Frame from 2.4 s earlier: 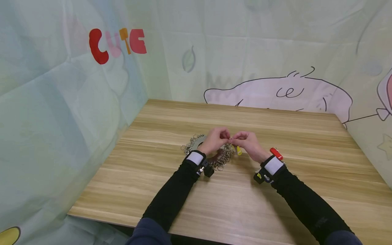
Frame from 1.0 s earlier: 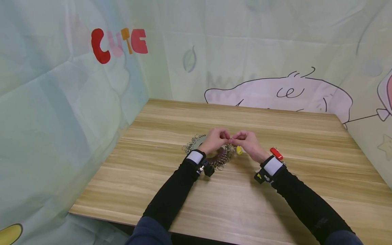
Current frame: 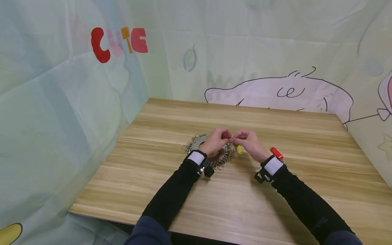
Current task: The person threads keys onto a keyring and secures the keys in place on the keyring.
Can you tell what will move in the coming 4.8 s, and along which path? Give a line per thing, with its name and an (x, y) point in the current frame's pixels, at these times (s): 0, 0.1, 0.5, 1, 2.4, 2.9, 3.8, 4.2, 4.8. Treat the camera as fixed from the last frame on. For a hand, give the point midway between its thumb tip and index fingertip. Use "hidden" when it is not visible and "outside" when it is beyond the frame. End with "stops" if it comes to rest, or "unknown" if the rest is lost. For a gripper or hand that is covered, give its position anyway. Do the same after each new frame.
key with red tag: (277, 153) (277, 153) (277, 153) (277, 153) (277, 153) (277, 153) (266, 148) (255, 138) (245, 152)
left hand: (222, 139) (223, 139) (222, 139) (222, 139) (221, 152) (223, 149) (225, 148) (224, 146) (226, 144)
right hand: (224, 139) (224, 139) (224, 139) (224, 139) (235, 139) (254, 137) (260, 142) (250, 132) (228, 146)

